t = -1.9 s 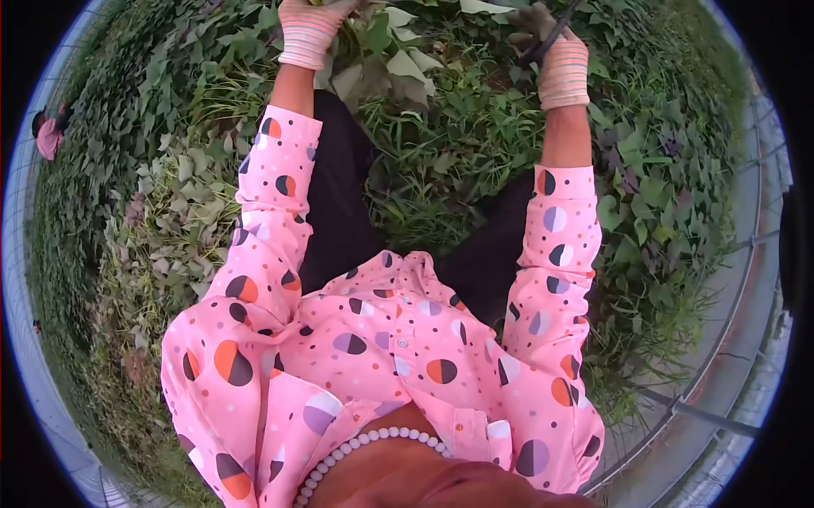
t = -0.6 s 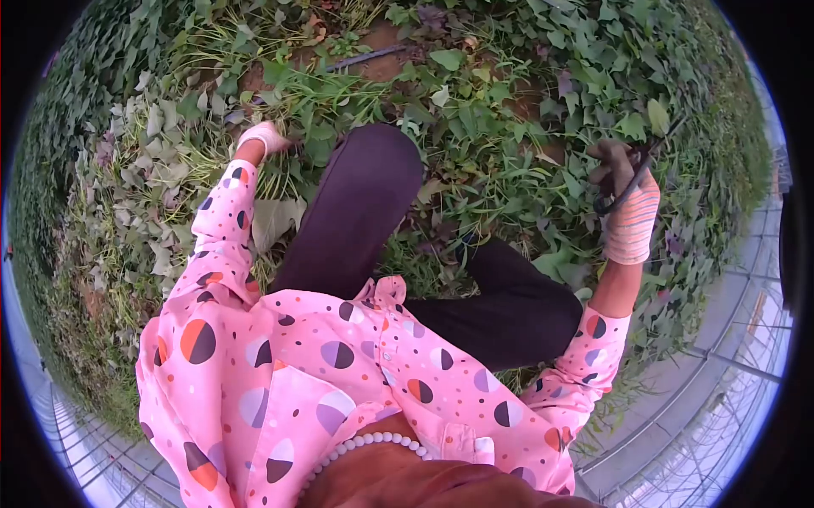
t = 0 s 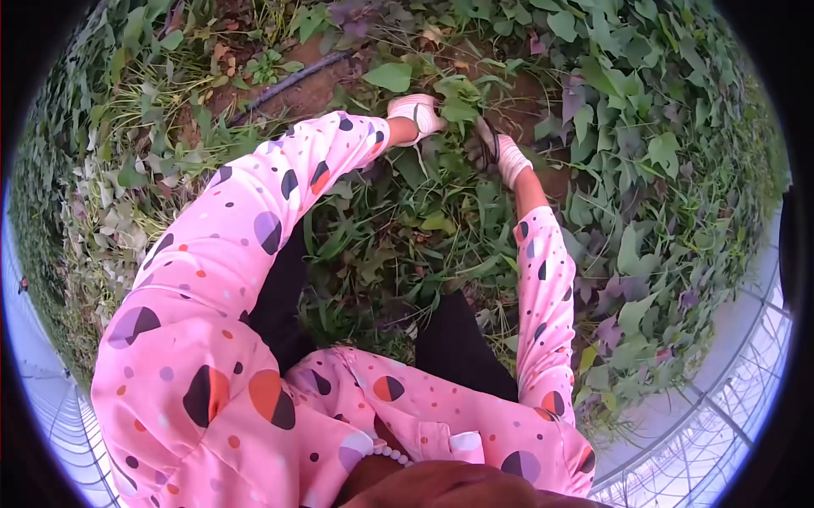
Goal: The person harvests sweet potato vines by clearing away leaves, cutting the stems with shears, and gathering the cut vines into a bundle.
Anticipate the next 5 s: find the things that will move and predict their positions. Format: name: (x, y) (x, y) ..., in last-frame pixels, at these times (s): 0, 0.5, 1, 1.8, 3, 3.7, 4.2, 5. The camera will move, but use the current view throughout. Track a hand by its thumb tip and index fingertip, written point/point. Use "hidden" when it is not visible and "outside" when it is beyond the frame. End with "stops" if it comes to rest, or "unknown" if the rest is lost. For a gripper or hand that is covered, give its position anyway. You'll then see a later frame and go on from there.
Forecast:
black shears: (485, 132) (482, 147) (477, 153) (480, 157) (402, 130) (438, 145) (453, 162) (458, 173)
bunch of vines with a yellow leaf: (439, 121) (438, 121) (420, 126) (341, 137) (330, 154) (373, 144) (330, 142) (333, 138)
left hand: (441, 120)/(428, 112) (438, 116)/(435, 115) (432, 117)/(428, 124) (351, 76)/(357, 98) (338, 101)/(349, 104) (391, 121)/(386, 118) (344, 89)/(346, 95) (356, 107)/(362, 106)
right hand: (476, 115)/(469, 142) (489, 135)/(460, 168) (474, 132)/(457, 153) (469, 135)/(462, 162) (391, 141)/(393, 152) (446, 134)/(424, 162) (450, 153)/(440, 176) (456, 167)/(437, 179)

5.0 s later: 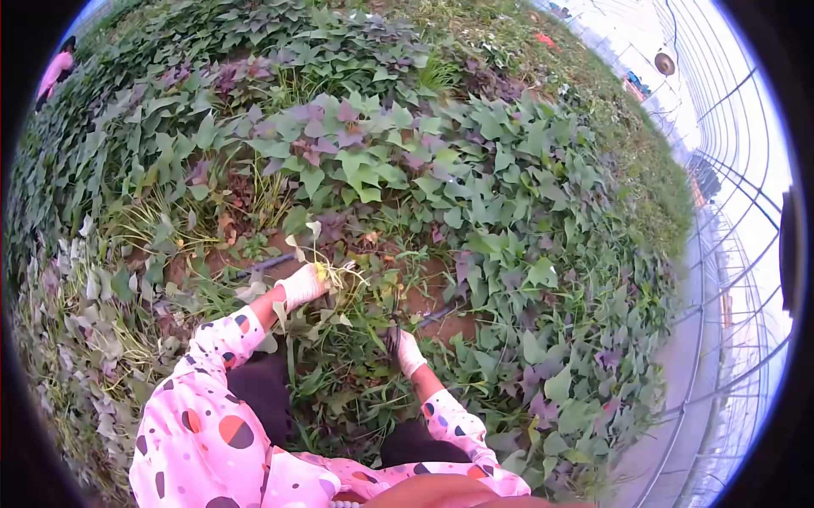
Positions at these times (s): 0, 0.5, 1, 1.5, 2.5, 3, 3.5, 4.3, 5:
black shears: (396, 328) (526, 410) (491, 407) (446, 399) (475, 410) (417, 406) (277, 252) (241, 236) (256, 240)
bunch of vines with a yellow leaf: (318, 302) (163, 360) (189, 359) (204, 357) (170, 418) hidden hidden hidden hidden
bunch of long-stemmed grey-green vines: hidden hidden hidden hidden hidden hidden hidden (187, 226) (194, 207)
left hand: (332, 284)/(335, 284) (144, 299)/(152, 294) unknown
right hand: (394, 323)/(382, 334) (523, 416)/(498, 400) unknown

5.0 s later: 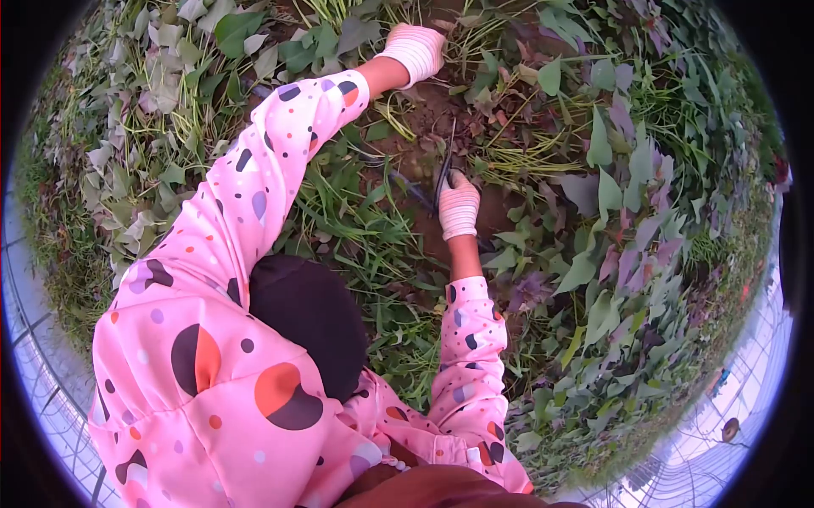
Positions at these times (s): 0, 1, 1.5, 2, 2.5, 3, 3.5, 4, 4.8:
black shears: (446, 165) (398, 138) (419, 111) (467, 144) (380, 118) (372, 108) (373, 106) (375, 104) (356, 99)
bunch of long-stemmed grey-green vines: (426, 36) (296, 95) (330, 68) (261, 126) (285, 101) (327, 93) (303, 97) (272, 105) (275, 88)
left hand: (436, 54)/(431, 50) (273, 2)/outside (277, 64)/(302, 44) (219, 119)/(216, 115) (288, 47)/(292, 44) (367, 59)/(384, 46) unknown
right hand: (438, 174)/(443, 175) (383, 155)/(382, 159) (408, 107)/(412, 115) (463, 135)/(444, 143) (375, 123)/(400, 130) (369, 115)/(392, 120) unknown

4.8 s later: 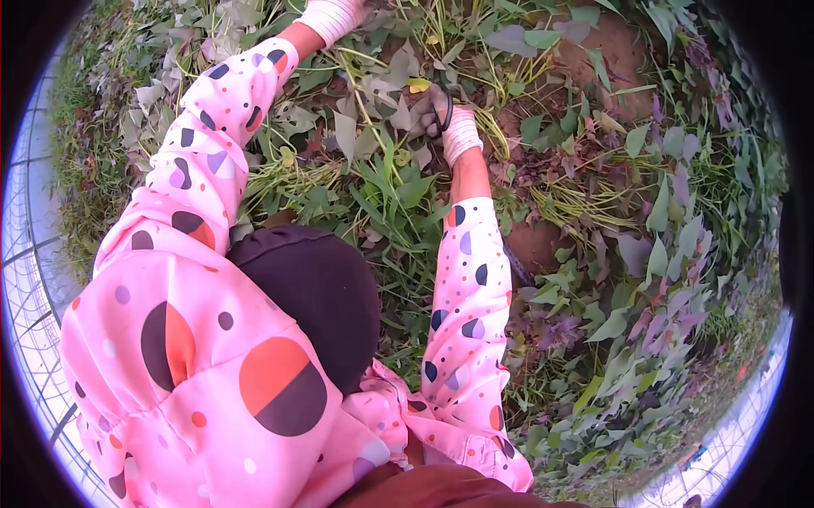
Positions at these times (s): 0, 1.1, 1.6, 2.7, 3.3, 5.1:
black shears: (440, 104) (426, 91) (488, 76) (442, 69) (444, 63) (490, 226)
bunch of long-stemmed grey-green vines: (362, 70) (378, 63) (375, 67) (400, 59) (398, 55) hidden
left hand: outside (391, 28)/(403, 12) (385, 20)/(408, 5) (424, 23)/(432, 18) (416, 16)/(431, 10) (617, 66)/(639, 70)
right hand: (434, 85)/(422, 108) (420, 65)/(409, 89) (496, 61)/(463, 80) (454, 48)/(413, 65) (453, 47)/(416, 63) (485, 218)/(488, 226)

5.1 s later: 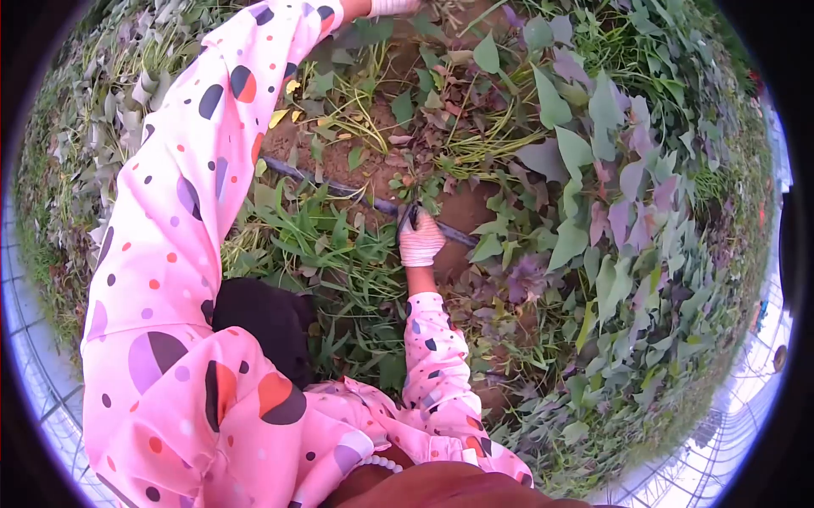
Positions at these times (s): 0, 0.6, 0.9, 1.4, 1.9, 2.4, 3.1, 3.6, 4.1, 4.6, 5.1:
black shears: (412, 213) (456, 205) (457, 244) (466, 195) (458, 211) (445, 190) (455, 162) (439, 169) (438, 176) (439, 182) (518, 189)
vine cuttings with purplish leaves: hidden hidden hidden hidden hidden hidden hidden (473, 108) (479, 115) (460, 70) (478, 123)
left hand: (425, 3)/outside (417, 122)/(421, 107) (407, 135)/(429, 117) (390, 151)/(403, 133) (441, 131)/(455, 108) (412, 172)/(435, 168) (432, 122)/(442, 116) (458, 107)/(451, 98) (467, 136)/(462, 121) (459, 41)/(451, 40) (477, 142)/(468, 149)
right hand: (402, 208)/(411, 214) (439, 207)/(435, 203) (461, 231)/(447, 228) (476, 173)/(448, 185) (458, 200)/(437, 205) (437, 202)/(439, 204) (444, 178)/(454, 178) (434, 184)/(444, 187) (432, 183)/(444, 184) (437, 186)/(447, 184) (487, 172)/(510, 166)

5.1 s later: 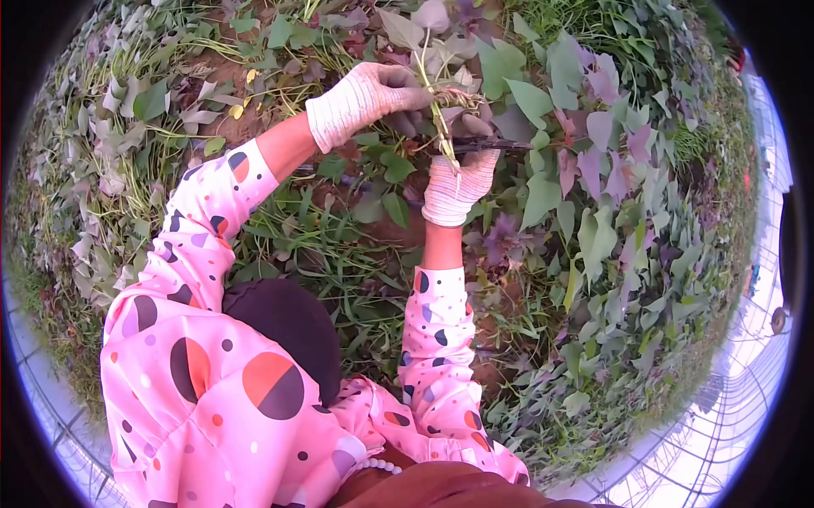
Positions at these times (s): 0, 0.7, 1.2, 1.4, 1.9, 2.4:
black shears: (481, 144) (429, 203) (426, 142) (434, 121) (553, 214) (486, 169)
vine cuttings with purplish leaves: (432, 83) (415, 134) (280, 103) (306, 77) (443, 183) (414, 152)
left hand: (431, 97)/(424, 107) (286, 66)/(314, 70) (265, 53)/(274, 38) (336, 68)/(323, 31) (444, 183)/(462, 178) (423, 147)/(433, 140)
right hand: (446, 129)/(470, 120) (390, 189)/(409, 179) (408, 140)/(398, 147) (422, 118)/(435, 133) (554, 205)/(541, 205) (480, 170)/(484, 165)

